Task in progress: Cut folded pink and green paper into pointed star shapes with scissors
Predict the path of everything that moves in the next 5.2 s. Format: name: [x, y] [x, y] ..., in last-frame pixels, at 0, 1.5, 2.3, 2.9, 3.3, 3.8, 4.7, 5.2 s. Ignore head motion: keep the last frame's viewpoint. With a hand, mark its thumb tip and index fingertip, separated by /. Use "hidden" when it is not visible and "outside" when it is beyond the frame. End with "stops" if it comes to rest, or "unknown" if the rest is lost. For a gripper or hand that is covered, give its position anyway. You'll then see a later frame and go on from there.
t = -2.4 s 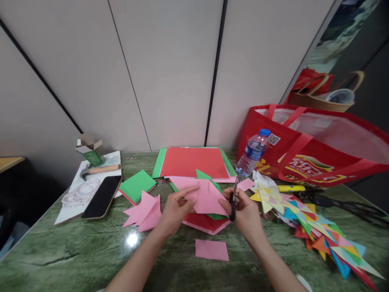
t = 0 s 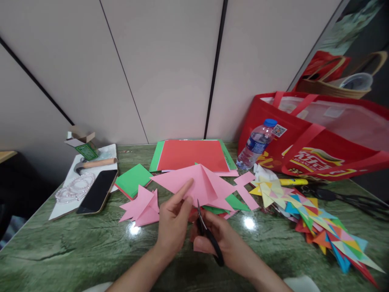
creased pink paper sheet: [197, 183] [196, 184] [194, 184] [194, 183] [194, 186] [199, 190] stops
left hand: [192, 196]/[188, 180] [192, 199]/[186, 181] [193, 199]/[186, 181] [190, 198]/[184, 180] [186, 193]/[181, 176] [191, 196]/[186, 178] stops
right hand: [192, 251]/[189, 224] [191, 249]/[195, 232] [188, 244]/[196, 234] [189, 242]/[197, 236] [188, 245]/[194, 229] [191, 249]/[195, 227] [189, 241]/[196, 229] [188, 239]/[197, 230]

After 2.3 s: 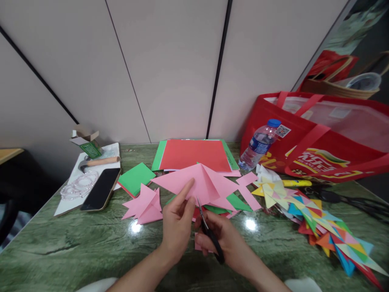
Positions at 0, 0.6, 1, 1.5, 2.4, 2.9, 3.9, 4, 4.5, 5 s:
creased pink paper sheet: [197, 182] [197, 182] [197, 184] [201, 189] [201, 189] [202, 190] [208, 194] [208, 194] [209, 193] [203, 193]
left hand: [196, 197]/[188, 179] [193, 196]/[187, 178] [188, 191]/[183, 175] [193, 195]/[189, 177] [193, 195]/[189, 178] [193, 195]/[189, 178] [200, 202]/[198, 184] [199, 202]/[199, 184] [200, 203]/[200, 185] [192, 195]/[190, 178]
right hand: [191, 241]/[198, 232] [191, 240]/[199, 234] [190, 242]/[196, 227] [193, 246]/[197, 225] [192, 239]/[198, 227] [191, 236]/[199, 228] [192, 235]/[202, 226] [191, 236]/[203, 228] [189, 232]/[199, 229] [192, 233]/[205, 227]

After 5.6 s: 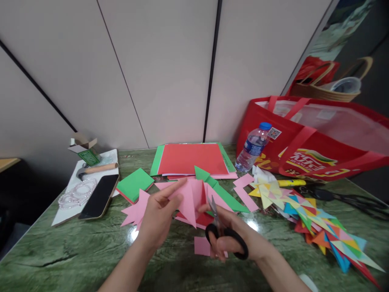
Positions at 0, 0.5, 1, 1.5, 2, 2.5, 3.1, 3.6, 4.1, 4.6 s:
black-handled scissors: [220, 230] [213, 236] [211, 237] [212, 236] [214, 232] [215, 234] [215, 235] [215, 236] [218, 240] [218, 244]
creased pink paper sheet: [194, 197] [199, 198] [200, 197] [205, 197] [209, 196] [210, 196] [210, 196] stops
left hand: [185, 193]/[185, 179] [189, 200]/[191, 186] [189, 199]/[191, 185] [194, 200]/[194, 187] [194, 201]/[192, 186] [193, 203]/[192, 187] [193, 199]/[193, 203] [197, 202]/[199, 207] [197, 206]/[197, 218] [198, 207]/[198, 225]
right hand: [218, 250]/[199, 214] [210, 263]/[188, 213] [198, 242]/[189, 205] [192, 242]/[193, 223] [196, 243]/[198, 227] [194, 240]/[201, 231] [194, 242]/[199, 231] [195, 256]/[198, 229] [194, 248]/[197, 226] [192, 245]/[198, 228]

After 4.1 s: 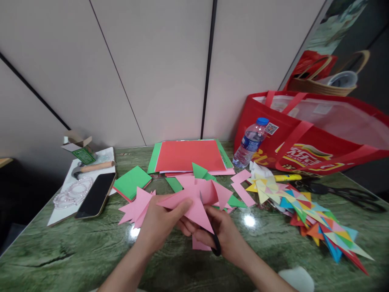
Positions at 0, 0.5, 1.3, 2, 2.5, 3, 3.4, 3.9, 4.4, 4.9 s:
black-handled scissors: [214, 236] [215, 240] [214, 243] [215, 241] [218, 206] [212, 208] [218, 203] [222, 201] [199, 228] [203, 226]
creased pink paper sheet: [209, 192] [210, 193] [212, 196] [208, 196] [191, 239] [192, 238] [191, 198] [195, 191] [173, 173] [184, 180]
pink paper triangle cutout: hidden hidden hidden [190, 210] [146, 210] [138, 210] stops
left hand: [194, 202]/[194, 215] [194, 204]/[195, 222] [198, 209]/[195, 218] [198, 208]/[194, 224] [151, 208]/[144, 207] [193, 234]/[188, 223] [186, 191]/[186, 195] [196, 201]/[198, 187] [178, 187]/[175, 175] [189, 196]/[187, 183]
right hand: [190, 244]/[193, 222] [188, 241]/[194, 224] [188, 236]/[191, 222] [189, 231]/[197, 227] [203, 203]/[208, 198] [201, 209]/[204, 201] [202, 206]/[211, 194] [206, 203]/[213, 192] [186, 244]/[188, 224] [189, 235]/[188, 219]

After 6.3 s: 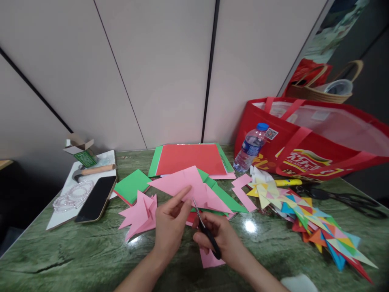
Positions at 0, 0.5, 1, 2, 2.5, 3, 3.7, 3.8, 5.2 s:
black-handled scissors: [204, 229] [205, 231] [205, 231] [205, 229] [207, 232] [208, 231] [207, 229] [207, 228] [211, 236]
creased pink paper sheet: [184, 184] [185, 187] [187, 189] [186, 189] [191, 192] [193, 193] [192, 195] [192, 195] [189, 198]
left hand: [191, 201]/[188, 187] [187, 198]/[184, 183] [189, 199]/[187, 184] [188, 200]/[185, 185] [192, 202]/[190, 186] [194, 204]/[191, 187] [187, 197]/[183, 182] [186, 197]/[184, 184] [182, 200]/[184, 188]
right hand: [189, 236]/[195, 231] [191, 242]/[193, 227] [190, 243]/[194, 227] [189, 235]/[197, 231] [189, 237]/[197, 227] [189, 236]/[202, 231] [190, 232]/[199, 230] [189, 233]/[198, 229] [206, 262]/[191, 217]

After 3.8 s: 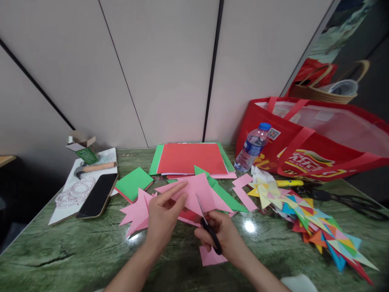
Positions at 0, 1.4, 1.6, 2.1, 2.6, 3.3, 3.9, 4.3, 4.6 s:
black-handled scissors: [207, 226] [212, 234] [208, 230] [208, 230] [213, 230] [213, 231] [213, 230] [217, 235] [217, 236]
creased pink paper sheet: [193, 193] [190, 195] [191, 195] [191, 195] [196, 197] [197, 198] [197, 199] [201, 204] [201, 204]
left hand: [187, 195]/[185, 182] [184, 198]/[185, 186] [184, 197]/[185, 185] [187, 200]/[186, 186] [194, 205]/[193, 189] [194, 206]/[195, 189] [195, 207]/[196, 189] [200, 211]/[201, 194] [200, 212]/[202, 195]
right hand: [190, 231]/[198, 227] [206, 259]/[192, 215] [200, 246]/[191, 210] [194, 242]/[191, 215] [195, 235]/[198, 223] [192, 232]/[199, 227] [194, 231]/[199, 228] [195, 235]/[197, 217] [196, 235]/[199, 221]

